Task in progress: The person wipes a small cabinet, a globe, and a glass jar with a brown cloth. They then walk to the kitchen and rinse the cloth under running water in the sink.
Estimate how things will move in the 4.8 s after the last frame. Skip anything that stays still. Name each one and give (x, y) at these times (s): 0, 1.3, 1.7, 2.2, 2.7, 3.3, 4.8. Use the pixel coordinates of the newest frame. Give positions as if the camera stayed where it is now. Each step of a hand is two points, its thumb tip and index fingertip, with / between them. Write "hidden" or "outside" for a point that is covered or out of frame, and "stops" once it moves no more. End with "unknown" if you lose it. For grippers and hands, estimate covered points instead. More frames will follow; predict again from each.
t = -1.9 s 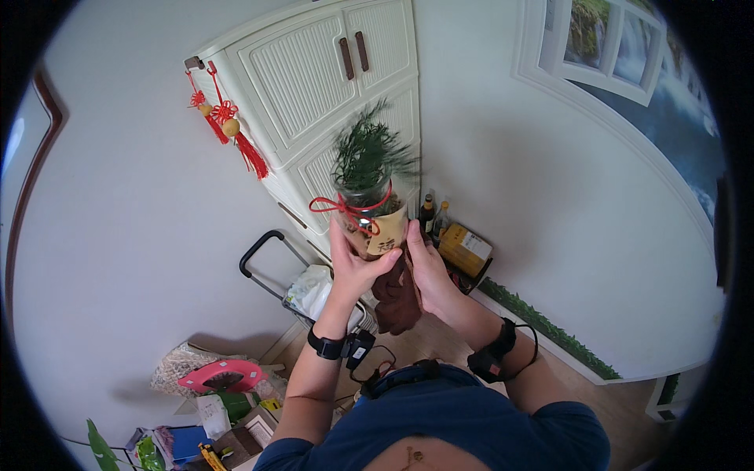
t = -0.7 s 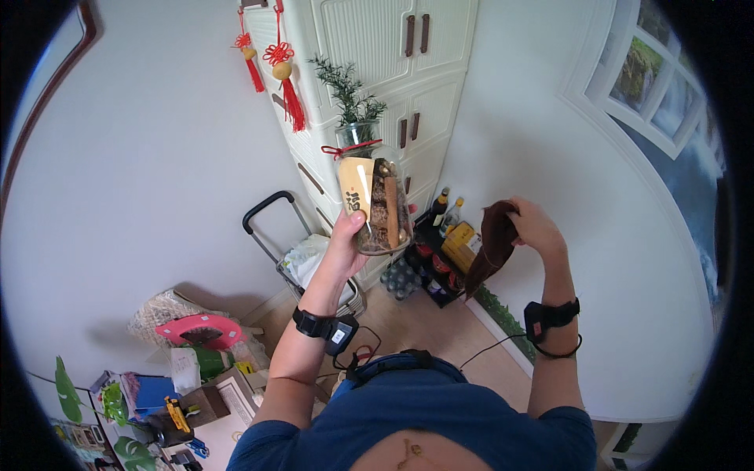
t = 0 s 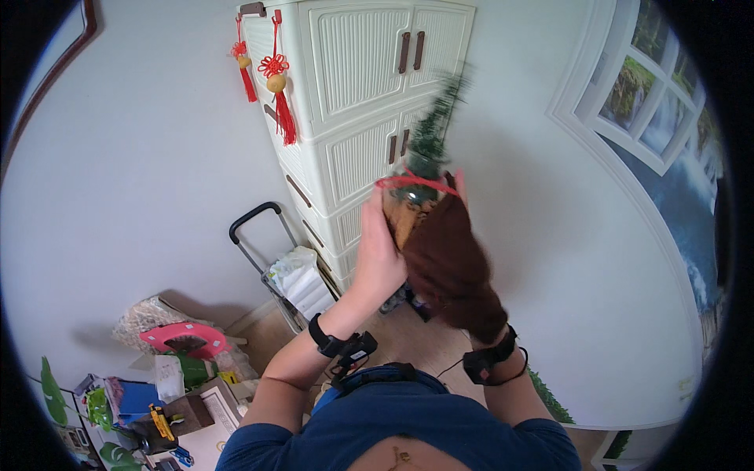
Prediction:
glass jar with evergreen sprig and red ribbon: (412, 210) (396, 199) (414, 205) (476, 257) (452, 242) (458, 237) outside
brown cloth: (451, 265) (445, 277) (460, 233) (507, 275) (471, 281) (460, 283) (478, 75)
left hand: (422, 229)/(385, 180) (421, 225)/(390, 192) (444, 240)/(405, 204) (491, 298)/(459, 235) (479, 275)/(429, 226) (469, 264)/(425, 222) outside
right hand: (460, 274)/(447, 246) (448, 251)/(446, 228) (496, 251)/(477, 199) (526, 244)/(465, 216) (485, 247)/(455, 238) (462, 256)/(451, 244) (505, 60)/(475, 49)

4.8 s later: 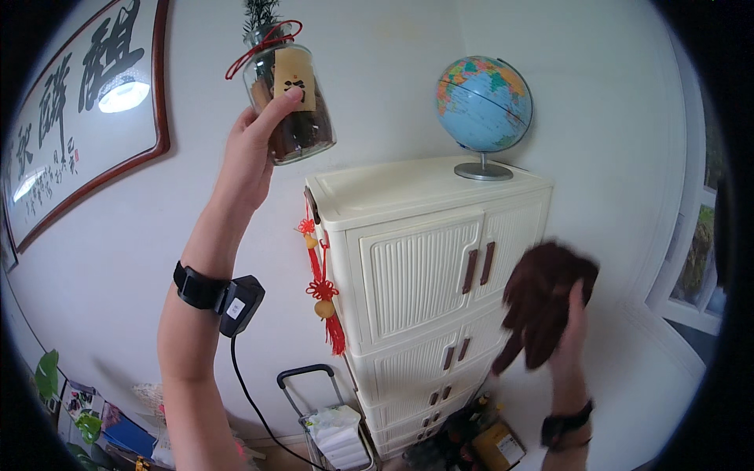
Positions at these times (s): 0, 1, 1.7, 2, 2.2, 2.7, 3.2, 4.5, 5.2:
glass jar with evergreen sprig and red ribbon: (287, 100) (328, 119) (368, 147) (367, 146) (372, 146) (374, 147) (374, 147) (374, 147) hidden
brown cloth: (544, 300) (404, 185) (523, 184) (564, 192) (571, 203) (524, 214) (375, 300) (361, 454) outside
left hand: (292, 91)/(289, 103) (348, 115)/(337, 127) (390, 157)/(367, 151) (377, 177)/(354, 152) (374, 180)/(353, 152) (360, 171)/(325, 124) (354, 286)/(352, 225) (356, 454)/(334, 440) outside
right hand: (576, 280)/(546, 262) (378, 178)/(379, 173) (519, 138)/(507, 154) (569, 122)/(553, 136) (569, 134)/(558, 148) (498, 169)/(502, 179) (422, 236)/(413, 208) (470, 398)/(446, 385) outside

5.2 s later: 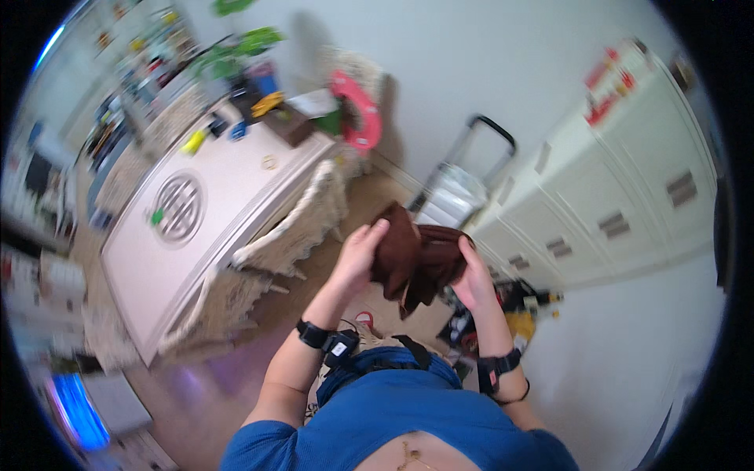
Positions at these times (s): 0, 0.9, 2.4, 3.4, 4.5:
brown cloth: (415, 259) (302, 349) (141, 440) (72, 383) (48, 286)
left hand: (382, 223)/(392, 225) (288, 357)/(282, 343) (140, 448)/(140, 438) (67, 383)/(70, 383) (44, 282)/(46, 278)
right hand: (464, 238)/(444, 234) (308, 353)/(296, 335) (138, 434)/(141, 435) (88, 362)/(91, 354) (113, 365)/(123, 371)

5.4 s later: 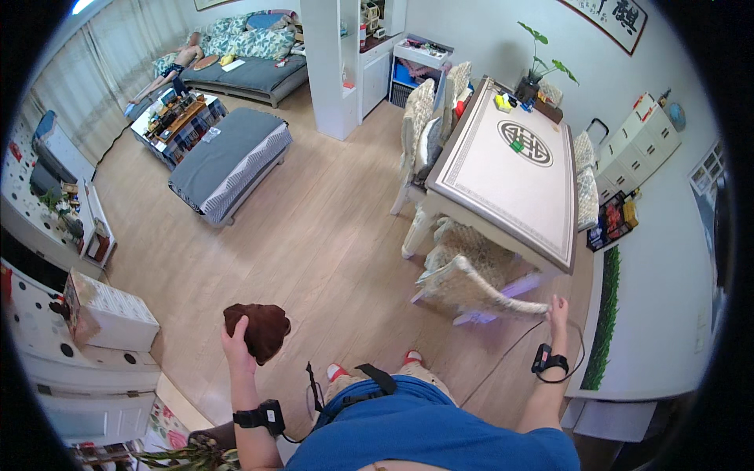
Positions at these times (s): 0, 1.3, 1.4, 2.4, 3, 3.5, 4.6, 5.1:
brown cloth: (260, 330) (235, 368) (226, 373) (108, 392) (98, 436) outside hidden hidden
left hand: (244, 317)/(239, 311) (217, 360)/(212, 354) (206, 367)/(202, 362) (102, 399)/(107, 405) (97, 444)/(101, 447) outside unknown
right hand: (554, 295)/(559, 296) (408, 312)/(412, 295) (390, 312)/(394, 296) (111, 322)/(109, 320) (88, 370)/(90, 367) (90, 445)/(94, 448) unknown

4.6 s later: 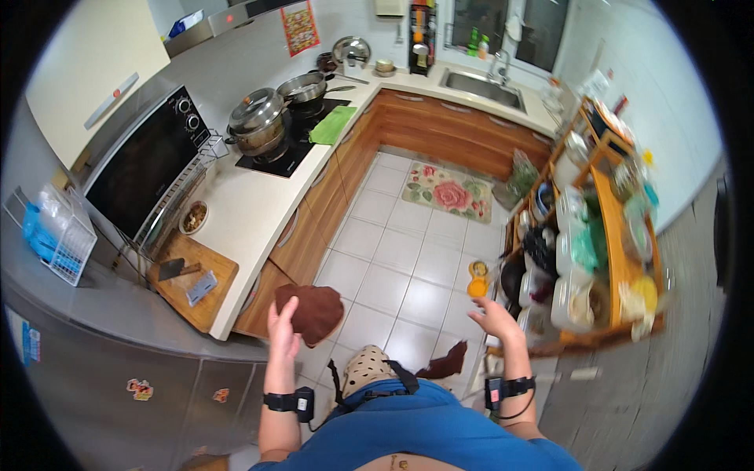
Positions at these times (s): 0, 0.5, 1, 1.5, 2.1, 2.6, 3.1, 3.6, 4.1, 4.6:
brown cloth: (311, 312) (371, 160) (463, 101) (479, 89) (481, 92) (481, 96) (485, 103) (479, 98) (482, 94) (478, 101)
left hand: (293, 299)/(291, 290) (360, 146)/(361, 149) (454, 90)/(464, 93) (469, 87)/(473, 94) (477, 86)/(481, 89) (478, 92)/(480, 95) (483, 96)/(483, 99) (477, 89)/(477, 91) (470, 89)/(471, 91) (472, 88)/(481, 94)
right hand: (470, 314)/(475, 300) (478, 195)/(481, 194) (485, 121)/(485, 120) (488, 77)/(485, 80) (492, 93)/(492, 92) (507, 93)/(508, 95) (486, 110)/(486, 111) (485, 103)/(483, 105) (499, 97)/(495, 99) (483, 104)/(478, 109)

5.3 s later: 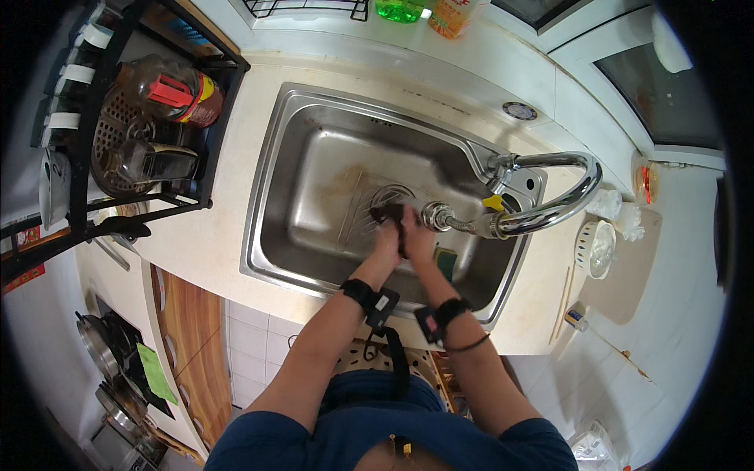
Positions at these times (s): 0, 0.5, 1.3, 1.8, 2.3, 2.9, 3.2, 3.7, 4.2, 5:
brown cloth: (392, 220) (408, 223) (393, 214) (389, 213) (412, 226) (415, 225) (413, 233) (415, 222) (425, 229) (401, 215)
left hand: (391, 208)/(407, 214) (408, 208)/(417, 218) (373, 213)/(362, 194) (369, 219)/(357, 210) (401, 206)/(410, 212) (404, 198)/(415, 202) (406, 204)/(415, 212) (411, 190)/(418, 196) (431, 215)/(424, 204) (396, 216)/(400, 204)
right hand: (407, 212)/(409, 208) (412, 204)/(420, 189) (435, 217)/(429, 209) (439, 207)/(427, 201) (413, 206)/(417, 205) (420, 193)/(422, 197) (417, 195)/(418, 200) (420, 201)/(417, 202) (421, 213)/(407, 218) (424, 243)/(431, 226)

